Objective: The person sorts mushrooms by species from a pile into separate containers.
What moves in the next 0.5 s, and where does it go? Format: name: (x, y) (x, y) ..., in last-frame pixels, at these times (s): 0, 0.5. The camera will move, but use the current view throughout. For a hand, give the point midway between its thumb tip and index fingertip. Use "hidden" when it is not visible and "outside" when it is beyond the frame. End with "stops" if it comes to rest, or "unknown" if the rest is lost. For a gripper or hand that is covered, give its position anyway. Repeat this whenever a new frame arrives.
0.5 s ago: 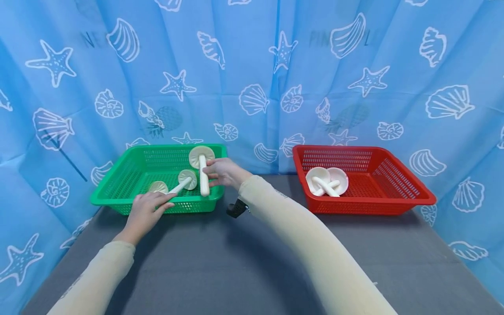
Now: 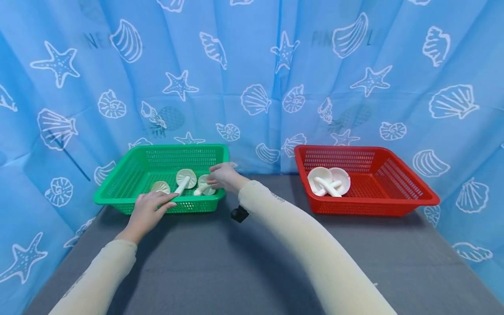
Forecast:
right hand: (213, 173) (228, 176)

